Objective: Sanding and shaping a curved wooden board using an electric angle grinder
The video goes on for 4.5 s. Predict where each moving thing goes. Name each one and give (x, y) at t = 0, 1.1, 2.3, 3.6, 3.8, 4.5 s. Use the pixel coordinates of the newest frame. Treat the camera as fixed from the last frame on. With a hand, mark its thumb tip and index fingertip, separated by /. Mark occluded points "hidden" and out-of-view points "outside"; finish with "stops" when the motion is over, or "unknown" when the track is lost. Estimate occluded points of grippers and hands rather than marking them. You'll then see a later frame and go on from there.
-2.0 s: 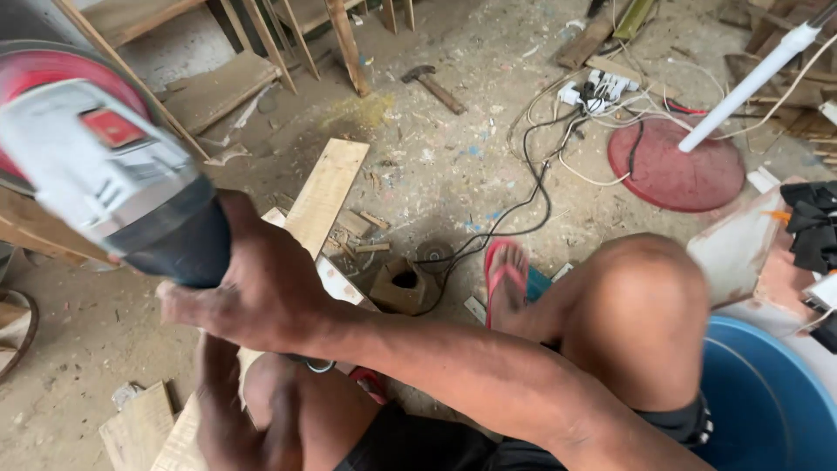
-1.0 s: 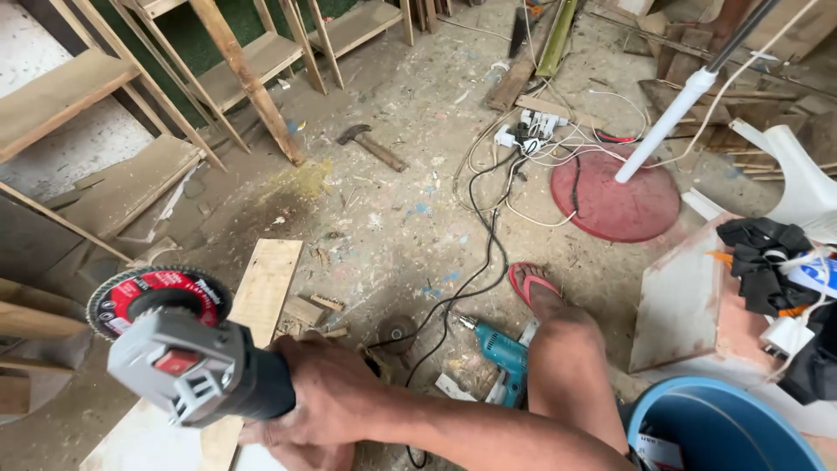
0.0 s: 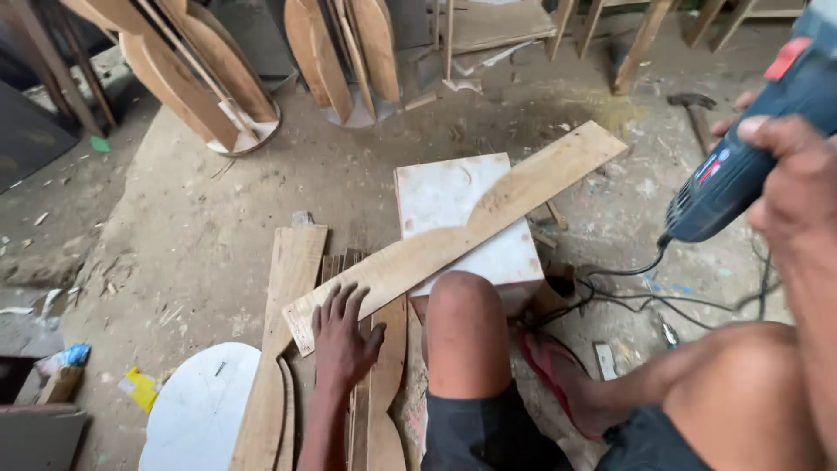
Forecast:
blue and grey angle grinder: (765, 131) (638, 170) (546, 221) (598, 190) (598, 188) (611, 186)
curved notched wooden board: (464, 239) (461, 262) (464, 243) stops
left hand: (381, 329)/(364, 289) (391, 282)/(394, 256) (399, 298)/(390, 244) (407, 289)/(384, 243) (401, 281)/(376, 247) (305, 339)/(306, 334)
right hand: (760, 133)/(767, 74) (606, 167)/(629, 168) (554, 255)/(556, 217) (578, 202)/(576, 178) (576, 196)/(576, 174) (592, 198)/(595, 178)

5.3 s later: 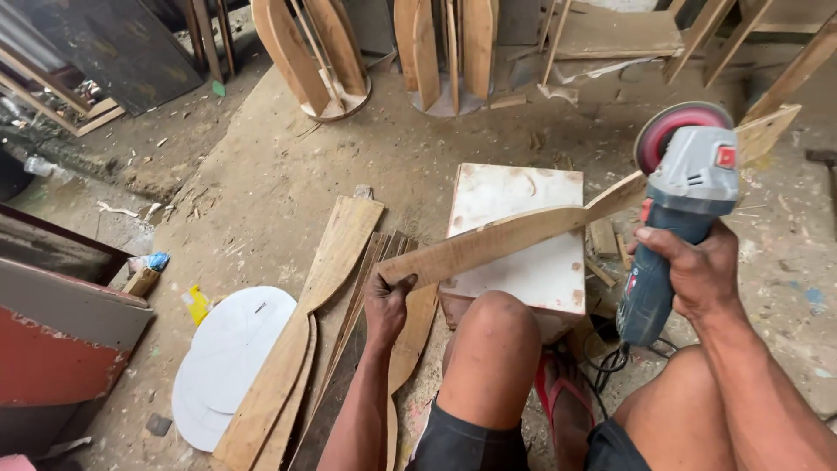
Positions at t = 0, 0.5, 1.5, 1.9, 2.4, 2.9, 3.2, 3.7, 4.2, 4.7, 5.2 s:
blue and grey angle grinder: (674, 225) (691, 240) (733, 280) (733, 273) (718, 265) (703, 266) (693, 260) (605, 231) (702, 220) (624, 234) (550, 243)
curved notched wooden board: (585, 216) (480, 232) (492, 210) (307, 77) (454, 236) (484, 253) (486, 238) (509, 231) (511, 232) (505, 230) (507, 222)
left hand: (413, 279)/(408, 271) (338, 381)/(331, 373) (491, 221)/(482, 210) (317, 65)/(296, 56) (450, 240)/(451, 240) (459, 259)/(434, 211) (451, 243)/(431, 217) (473, 237)/(456, 216) (472, 237)/(461, 215) (463, 233)/(458, 224) (465, 226)/(460, 227)
right hand: (647, 236)/(655, 205) (661, 253)/(666, 220) (698, 293)/(699, 260) (699, 281)/(699, 253) (687, 271)/(692, 252) (671, 277)/(675, 246) (665, 272)/(670, 241) (577, 257)/(613, 232) (665, 207)/(683, 214) (594, 232)/(608, 228) (531, 250)/(534, 235)

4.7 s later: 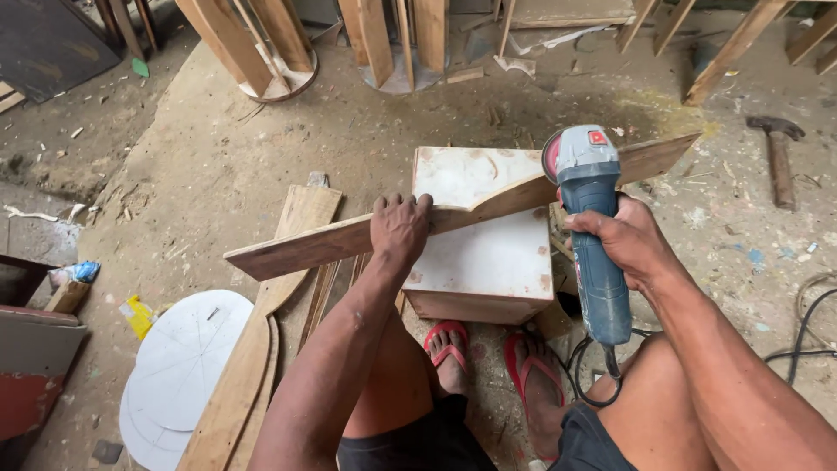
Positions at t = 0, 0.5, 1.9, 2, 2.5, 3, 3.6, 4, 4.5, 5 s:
blue and grey angle grinder: (591, 220) (516, 232) (578, 199) (598, 195) (663, 161) (648, 177) (640, 179) (628, 183) (584, 198) (528, 215)
curved notched wooden board: (468, 217) (471, 209) (471, 205) (471, 206) (469, 208) (471, 209) (473, 211) (470, 209) (473, 205) (467, 200)
left hand: (425, 222)/(420, 213) (427, 215)/(422, 216) (428, 209)/(425, 213) (427, 209)/(424, 214) (428, 217)/(425, 215) (427, 218)/(425, 215) (429, 221)/(425, 217) (429, 220)/(426, 218) (429, 213)/(428, 214) (430, 202)/(426, 210)
right hand: (561, 219)/(575, 213) (497, 241)/(499, 223) (560, 200)/(563, 192) (575, 193)/(579, 185) (644, 149)/(647, 149) (629, 164)/(634, 161) (621, 170)/(626, 170) (610, 176)/(608, 174) (565, 201)/(569, 192) (509, 226)/(516, 212)

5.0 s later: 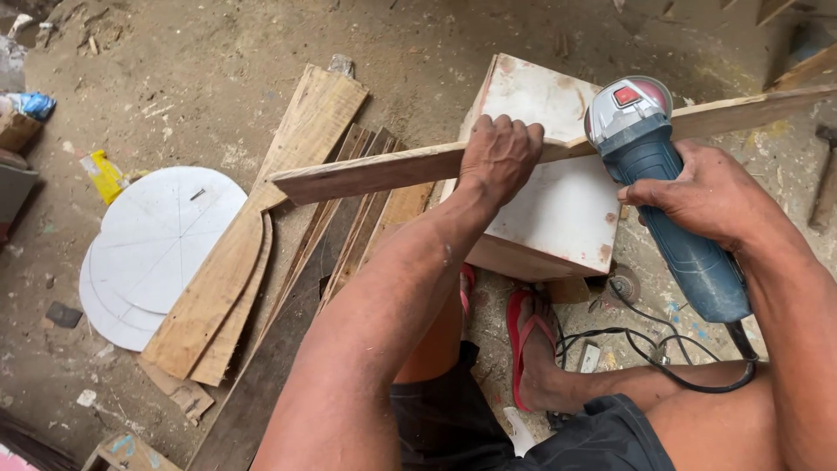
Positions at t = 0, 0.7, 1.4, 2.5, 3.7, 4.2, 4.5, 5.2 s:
blue and grey angle grinder: (660, 194) (674, 194) (818, 181) outside outside outside (798, 187) (642, 212)
curved notched wooden board: (566, 149) (564, 152) (563, 159) (559, 164) (561, 164) (558, 160) (554, 167) (565, 172)
left hand: (519, 138)/(511, 146) (519, 141)/(511, 149) (509, 159)/(503, 156) (502, 165)/(499, 158) (502, 164)/(501, 157) (506, 153)/(499, 135) (507, 168)/(500, 128) (511, 141)/(508, 139)
right hand: (631, 199)/(642, 184) (647, 198)/(656, 177) (799, 169)/(800, 161) outside outside outside (755, 218)/(774, 181) (625, 228)/(632, 206)

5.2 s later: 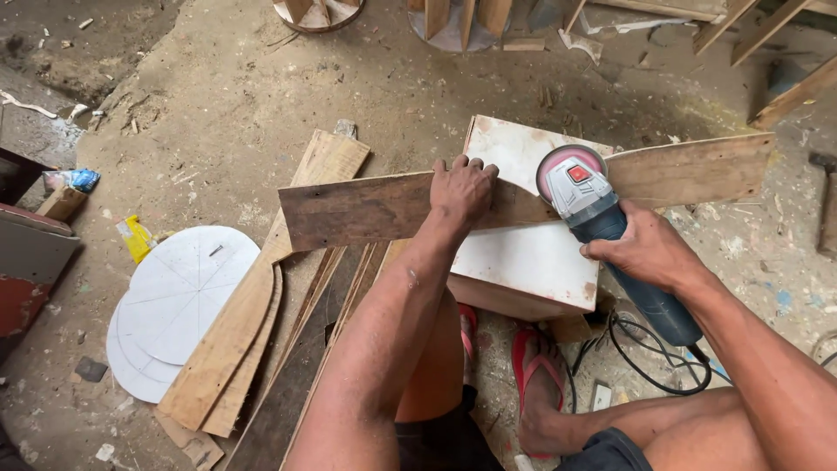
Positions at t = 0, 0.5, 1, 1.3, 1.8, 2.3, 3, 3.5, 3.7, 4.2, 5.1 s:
blue and grey angle grinder: (608, 238) (633, 234) (718, 217) (782, 214) outside (697, 227) (601, 246) (612, 249) (652, 246) (740, 230) outside
curved notched wooden board: (539, 207) (533, 208) (532, 210) (533, 212) (538, 214) (538, 197) (540, 194) (540, 190) (538, 191) (534, 196) (521, 203)
left hand: (486, 184)/(484, 182) (485, 184)/(487, 177) (482, 191)/(482, 183) (479, 199)/(483, 181) (489, 205)/(489, 187) (486, 214)/(479, 217) (503, 215)/(497, 215) (495, 227)/(490, 220) (494, 233)/(484, 216) (488, 219)/(483, 232) (471, 217)/(469, 220)
right hand: (593, 254)/(600, 233) (616, 245)/(619, 232) (702, 205)/(696, 201) (770, 192)/(767, 197) outside (668, 227)/(678, 213) (565, 246)/(590, 237) (571, 246)/(600, 236) (626, 235)/(623, 228) (726, 207)/(719, 217) outside

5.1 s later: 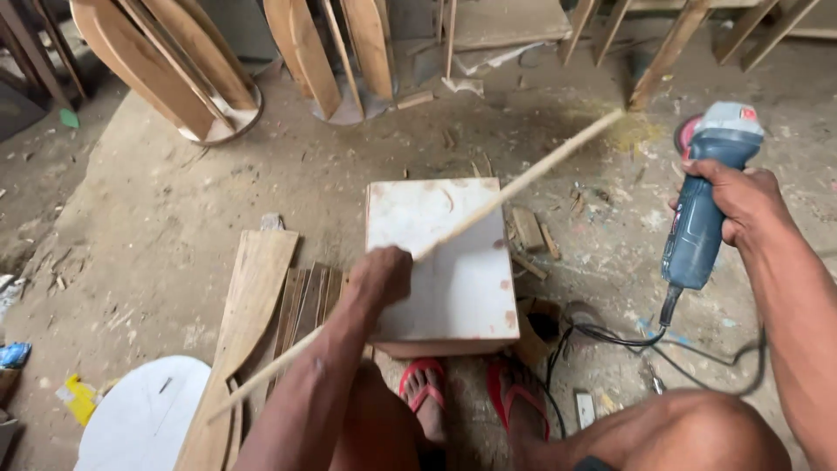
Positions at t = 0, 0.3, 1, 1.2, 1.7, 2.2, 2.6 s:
blue and grey angle grinder: (709, 186) (651, 234) (644, 258) (646, 252) (634, 224) (519, 247) (500, 254)
curved notched wooden board: (434, 247) (427, 239) (418, 240) (413, 241) (434, 246) (447, 252) (444, 253)
left hand: (393, 276)/(393, 279) (379, 244)/(379, 244) (384, 269)/(373, 232) (372, 276)/(353, 234) (383, 327)/(349, 250) (413, 282)/(374, 263) (404, 278)/(372, 256)
right hand: (692, 167)/(698, 175) (633, 223)/(632, 219) (630, 245)/(622, 242) (632, 239)/(624, 230) (619, 228)/(616, 206) (494, 264)/(511, 241) (483, 270)/(502, 241)

